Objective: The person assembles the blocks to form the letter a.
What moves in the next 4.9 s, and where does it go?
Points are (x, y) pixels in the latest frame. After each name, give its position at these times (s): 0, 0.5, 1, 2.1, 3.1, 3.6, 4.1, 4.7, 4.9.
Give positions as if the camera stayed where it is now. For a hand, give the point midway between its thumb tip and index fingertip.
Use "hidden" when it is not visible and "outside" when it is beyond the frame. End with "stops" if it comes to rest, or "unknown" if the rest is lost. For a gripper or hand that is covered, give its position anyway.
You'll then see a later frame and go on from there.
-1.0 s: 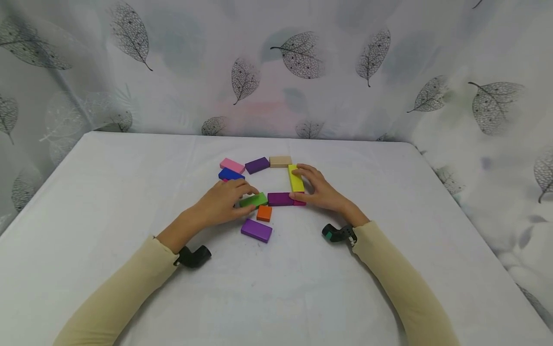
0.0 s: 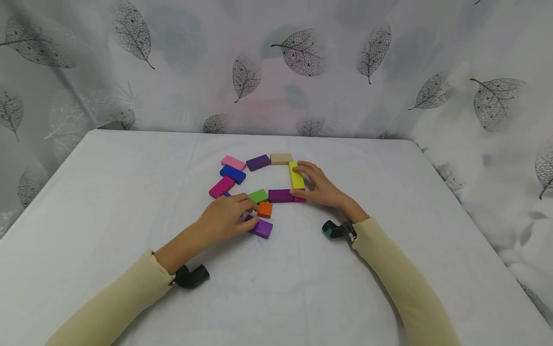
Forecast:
violet rectangular block: (258, 228) (260, 229) (255, 230) (243, 231) (242, 234) (238, 227) (238, 223) stops
left hand: (260, 218) (268, 231) (262, 232) (243, 233) (242, 235) (240, 231) (241, 227) stops

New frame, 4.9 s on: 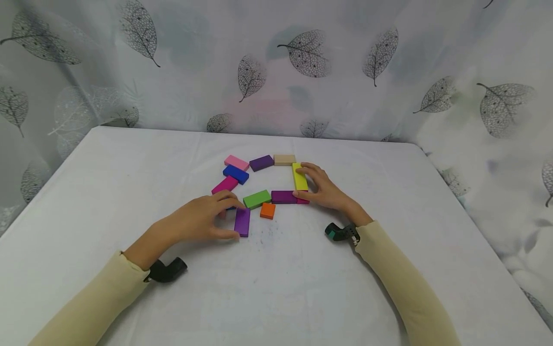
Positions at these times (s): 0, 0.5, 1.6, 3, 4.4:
blue rectangular block: (229, 207) (223, 205) (223, 205) (240, 209) (261, 250)
left hand: (243, 225) (230, 209) (223, 209) (240, 212) (261, 252)

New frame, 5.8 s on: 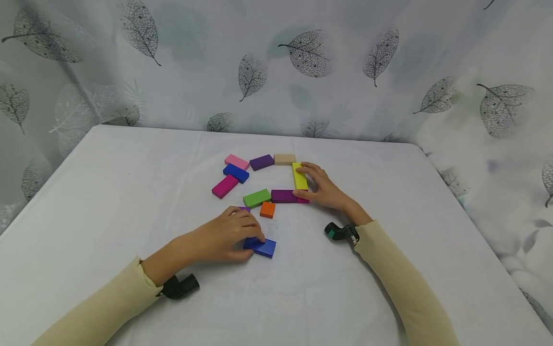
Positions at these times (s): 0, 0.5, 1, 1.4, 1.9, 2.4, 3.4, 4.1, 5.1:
hot pink rectangular block: (225, 186) (225, 186) (225, 186) (226, 186) (224, 189) (223, 193) (228, 195) (237, 194) (266, 211)
left hand: (260, 248) (253, 231) (235, 202) (231, 193) (230, 195) (228, 197) (232, 199) (240, 199) (270, 214)

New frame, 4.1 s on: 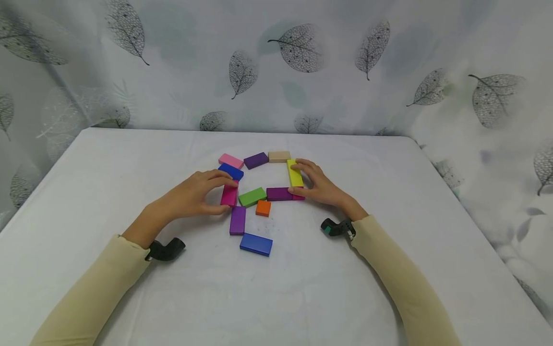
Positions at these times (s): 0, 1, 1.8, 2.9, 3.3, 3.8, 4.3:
hot pink rectangular block: (230, 194) (259, 210) (278, 221) (288, 230) (291, 236) (289, 247) (289, 246)
left hand: (234, 198) (265, 212) (283, 225) (294, 234) (294, 242) (291, 251) (291, 251)

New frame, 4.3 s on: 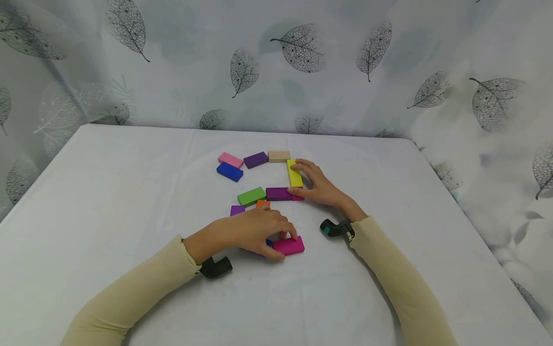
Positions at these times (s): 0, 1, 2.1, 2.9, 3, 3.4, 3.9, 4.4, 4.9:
left hand: (291, 251) (272, 212) (244, 183) (234, 180) (234, 180) (234, 180) (235, 179) (238, 179) (242, 180)

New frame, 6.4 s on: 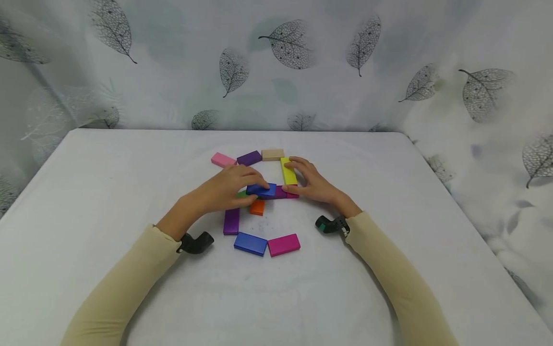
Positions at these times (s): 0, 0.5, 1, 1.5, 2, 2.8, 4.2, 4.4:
blue rectangular block: (261, 191) (275, 202) (282, 216) (285, 214) (290, 211) stops
left hand: (263, 194) (277, 205) (282, 217) (283, 214) (284, 215) (287, 216) (279, 200) (273, 194)

